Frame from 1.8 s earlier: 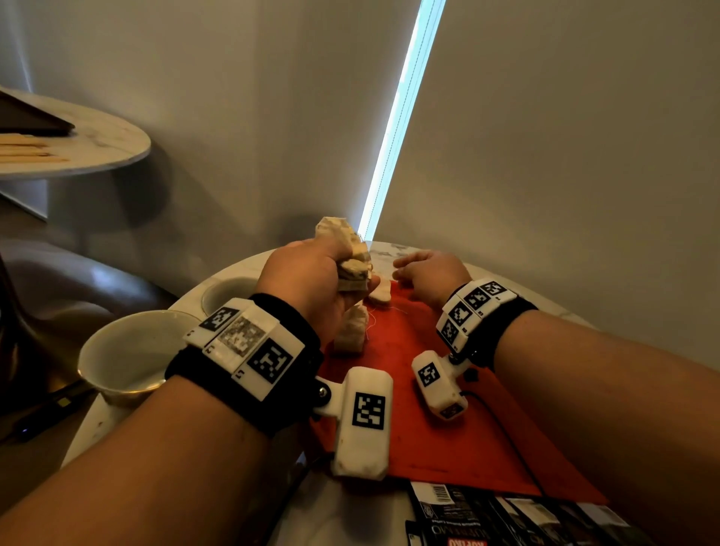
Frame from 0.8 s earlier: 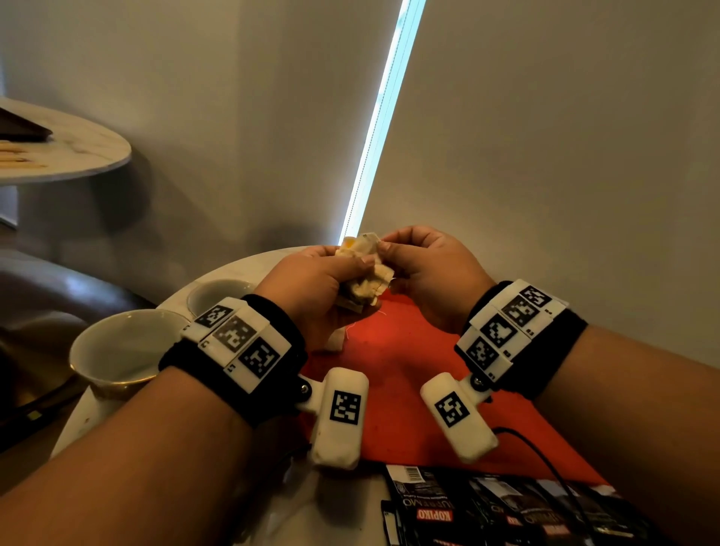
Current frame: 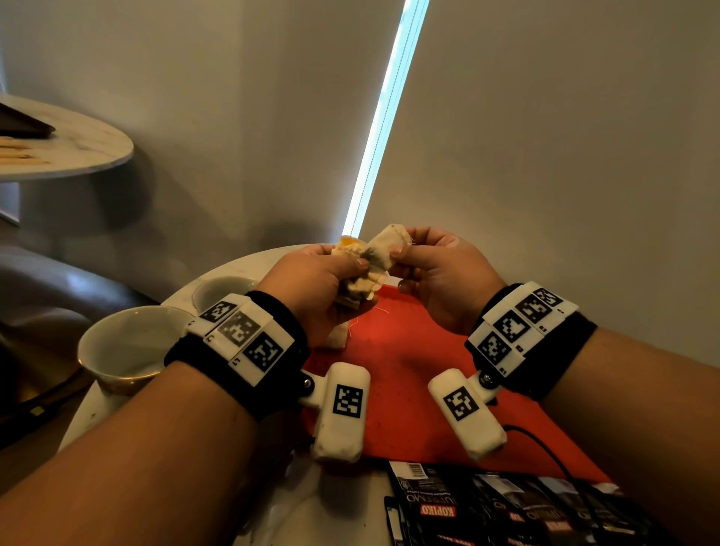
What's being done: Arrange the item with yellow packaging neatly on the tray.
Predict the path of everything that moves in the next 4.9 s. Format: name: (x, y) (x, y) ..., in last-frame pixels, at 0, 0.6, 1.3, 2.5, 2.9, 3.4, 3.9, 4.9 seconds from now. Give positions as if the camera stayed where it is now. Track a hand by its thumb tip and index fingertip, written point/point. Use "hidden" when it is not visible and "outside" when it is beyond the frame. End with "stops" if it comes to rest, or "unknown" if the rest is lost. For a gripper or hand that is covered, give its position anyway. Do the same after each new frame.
bunch of tea bags: (358, 274) (331, 243) (330, 243) (339, 248) (339, 252) (342, 261) (336, 246) (319, 232)
plain white tea bag: (386, 244) (396, 253) (362, 296) (363, 300) (363, 300) (363, 300) (363, 300) hidden
plain white tea bag: hidden hidden hidden hidden (359, 251) (370, 261) (367, 258) (362, 295)
left hand: (364, 266)/(366, 259) (333, 229)/(331, 232) (333, 230)/(328, 231) (341, 234)/(337, 236) (345, 231)/(356, 243) (353, 255)/(355, 259) (356, 256)/(351, 250) (321, 241)/(322, 228)
right hand: (392, 251)/(393, 237) (410, 252)/(404, 246) (372, 294)/(368, 287) (383, 211)/(373, 248) (353, 262)/(364, 260) (380, 258)/(386, 255) (370, 272)/(372, 261) (380, 309)/(378, 302)

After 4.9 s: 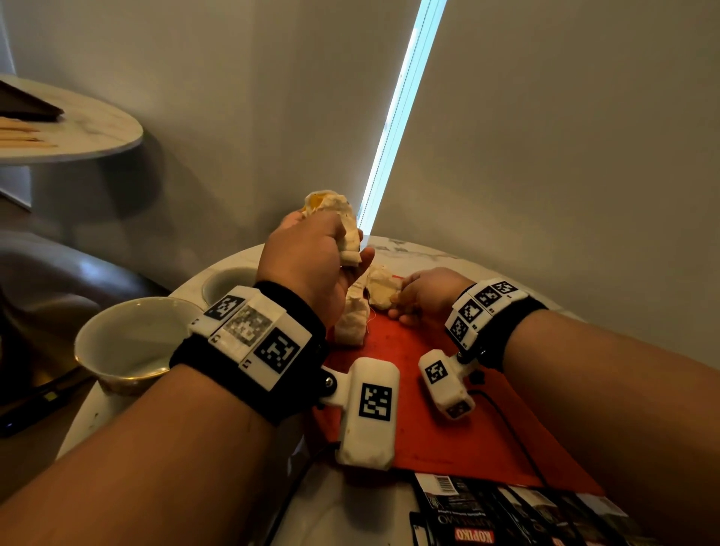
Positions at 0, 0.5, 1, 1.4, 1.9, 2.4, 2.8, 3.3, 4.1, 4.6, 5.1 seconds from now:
bunch of tea bags: (339, 221) (341, 224) (356, 229) (363, 225) (360, 226) (358, 231) (340, 231) (341, 230) (347, 231) (349, 233) (356, 226)
plain white tea bag: hidden hidden hidden hidden (386, 234) (394, 239) (413, 253) (385, 295) (379, 296) (378, 297) (384, 305)
left hand: (341, 231)/(341, 216) (346, 234)/(344, 221) (356, 224)/(355, 214) (369, 225)/(363, 222) (377, 225)/(373, 226) (370, 239)/(368, 233) (343, 228)/(340, 229) (342, 226)/(336, 226) (347, 228)/(341, 225) (349, 228)/(348, 223) (379, 227)/(376, 226)
right hand: (399, 304)/(397, 296) (387, 306)/(392, 306) (392, 316)/(389, 299) (405, 279)/(408, 283) (383, 252)/(386, 245) (392, 250)/(387, 244) (417, 260)/(412, 253) (399, 299)/(400, 299) (385, 294)/(384, 305) (388, 286)/(386, 299) (393, 233)/(386, 240)

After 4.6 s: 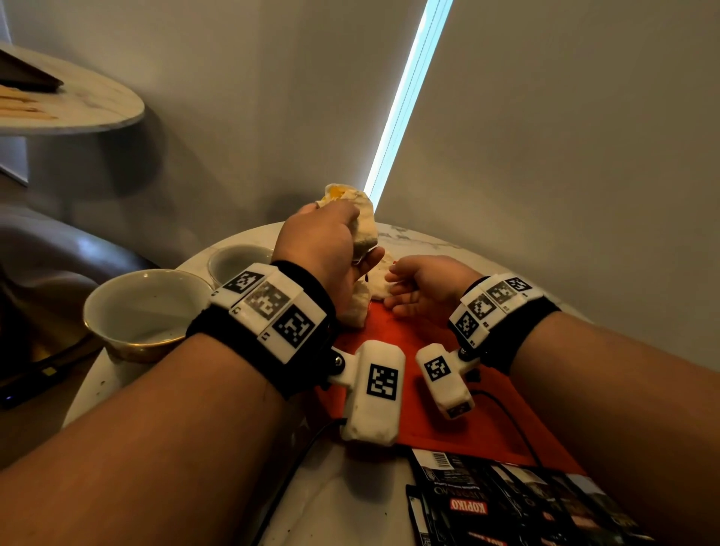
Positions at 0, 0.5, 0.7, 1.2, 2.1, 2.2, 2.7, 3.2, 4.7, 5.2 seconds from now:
plain white tea bag: hidden (392, 219) (400, 217) (402, 219) (384, 282) stops
yellow-tagged tea bag: hidden hidden hidden hidden hidden hidden hidden hidden (398, 223) (403, 269)
left hand: (354, 210)/(354, 205) (385, 209)/(382, 209) (390, 202)/(387, 210) (382, 217)/(381, 213) (349, 211)/(355, 212) (348, 210)/(353, 210) (347, 213)/(354, 213) (349, 212)/(355, 209) (368, 207)/(372, 209) (344, 206)/(342, 199)
right hand: (390, 270)/(388, 283) (399, 215)/(391, 223) (396, 230)/(394, 229) (400, 235)/(392, 230) (396, 292)/(395, 292) (395, 295)/(393, 294) (391, 286)/(388, 289) (382, 286)/(382, 282) (401, 227)/(399, 222) (411, 276)/(413, 268)

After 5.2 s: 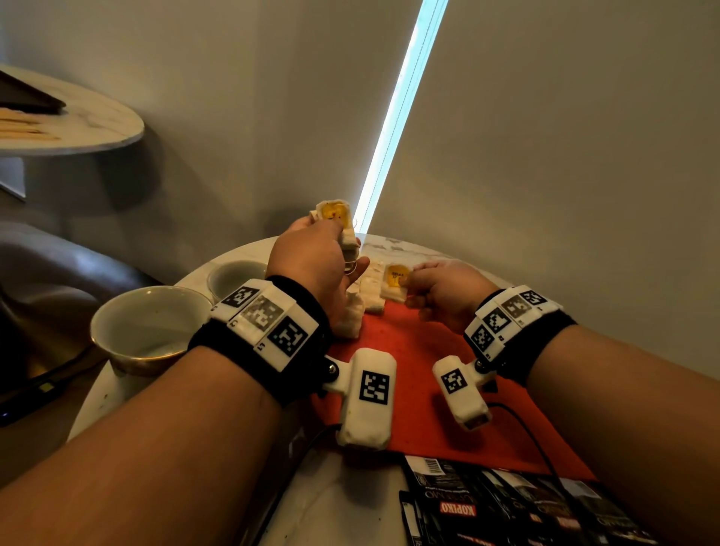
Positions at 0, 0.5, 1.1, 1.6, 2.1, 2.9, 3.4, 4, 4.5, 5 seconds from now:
bunch of tea bags: (340, 223) (345, 226) (351, 228) (371, 235) (365, 240) (341, 243) (341, 244) (343, 246) (355, 241) (355, 237)
yellow-tagged tea bag: (395, 281) (372, 299) (373, 300) (374, 302) (374, 302) (374, 302) hidden hidden hidden hidden
yellow-tagged tea bag: hidden hidden hidden hidden (387, 235) (398, 270) (375, 305) stops
left hand: (338, 222)/(336, 215) (343, 223)/(341, 219) (350, 223)/(344, 222) (373, 232)/(370, 226) (373, 228)/(375, 229) (331, 221)/(348, 226) (331, 220)/(348, 225) (333, 225)/(353, 229) (355, 232)/(362, 230) (355, 229)/(359, 227)
right hand: (404, 287)/(405, 280) (382, 305)/(384, 307) (377, 300)/(383, 304) (421, 216)/(408, 247) (392, 230)/(390, 232) (404, 268)/(402, 260) (386, 307)/(385, 294) (376, 305)/(384, 296) (392, 246)/(396, 254) (372, 268)/(377, 260)

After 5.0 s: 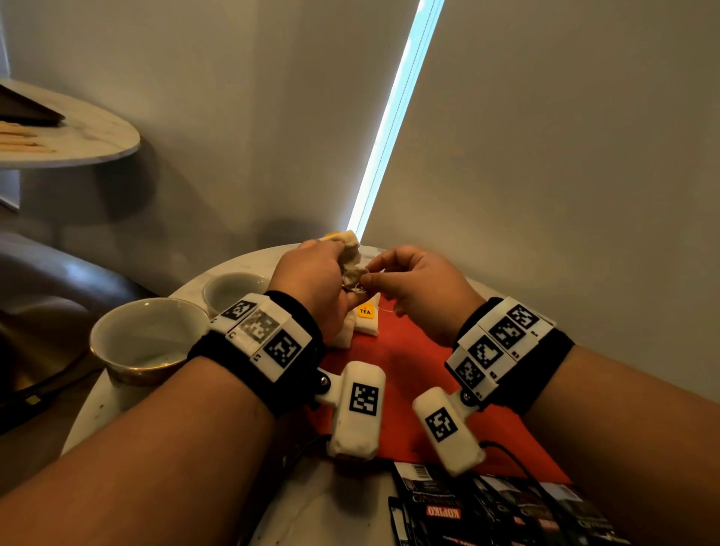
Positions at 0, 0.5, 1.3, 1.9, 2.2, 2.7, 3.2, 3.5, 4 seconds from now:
yellow-tagged tea bag: (354, 277) (381, 245) (381, 277) (383, 276) (386, 293) (364, 321) stops
left hand: (347, 242)/(350, 240) (349, 265)/(362, 261) (368, 266)/(357, 250) (365, 258)/(360, 249) (332, 229)/(346, 239) (333, 245)/(350, 244) (330, 240)/(342, 241) (342, 243)/(355, 248) (363, 251)/(367, 248)
right hand: (363, 280)/(368, 272) (395, 249)/(405, 245) (379, 268)/(376, 263) (389, 272)/(386, 265) (393, 293)/(393, 286) (375, 319)/(373, 308) (372, 318)/(373, 313) (382, 289)/(388, 292) (376, 257)/(369, 246)

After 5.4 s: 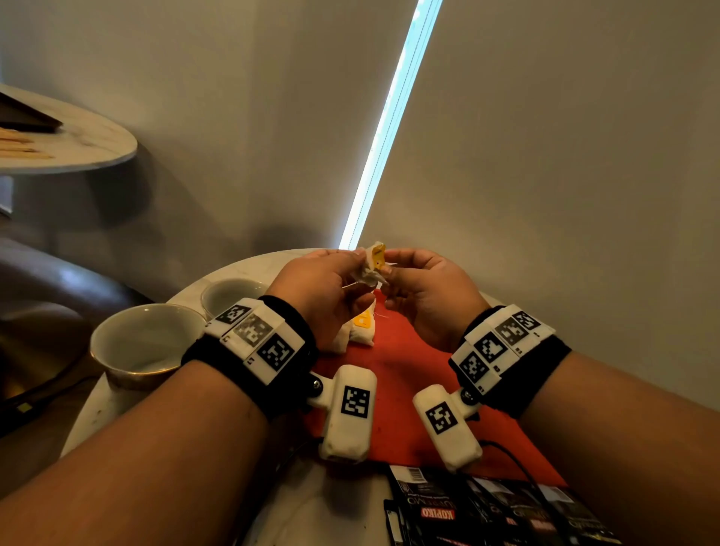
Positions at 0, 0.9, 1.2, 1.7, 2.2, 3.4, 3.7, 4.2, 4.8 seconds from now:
yellow-tagged tea bag: (375, 263) (382, 272) (381, 284) (368, 342) (362, 333) stops
yellow-tagged tea bag: hidden hidden hidden (337, 270) (345, 278) (368, 274) (376, 269) (377, 264) (379, 286)
left hand: (363, 250)/(368, 256) (381, 268)/(379, 273) (373, 266)/(373, 273) (323, 251)/(339, 248) (328, 259)/(340, 249) (356, 261)/(362, 242) (369, 265)/(369, 254) (369, 258)/(368, 252) (375, 275)/(376, 269)
right hand: (382, 273)/(381, 261) (383, 278)/(379, 268) (385, 276)/(388, 271) (372, 335)/(368, 332) (372, 331)/(371, 324) (380, 279)/(377, 265) (382, 275)/(374, 262) (385, 268)/(377, 263) (385, 278)/(386, 274)

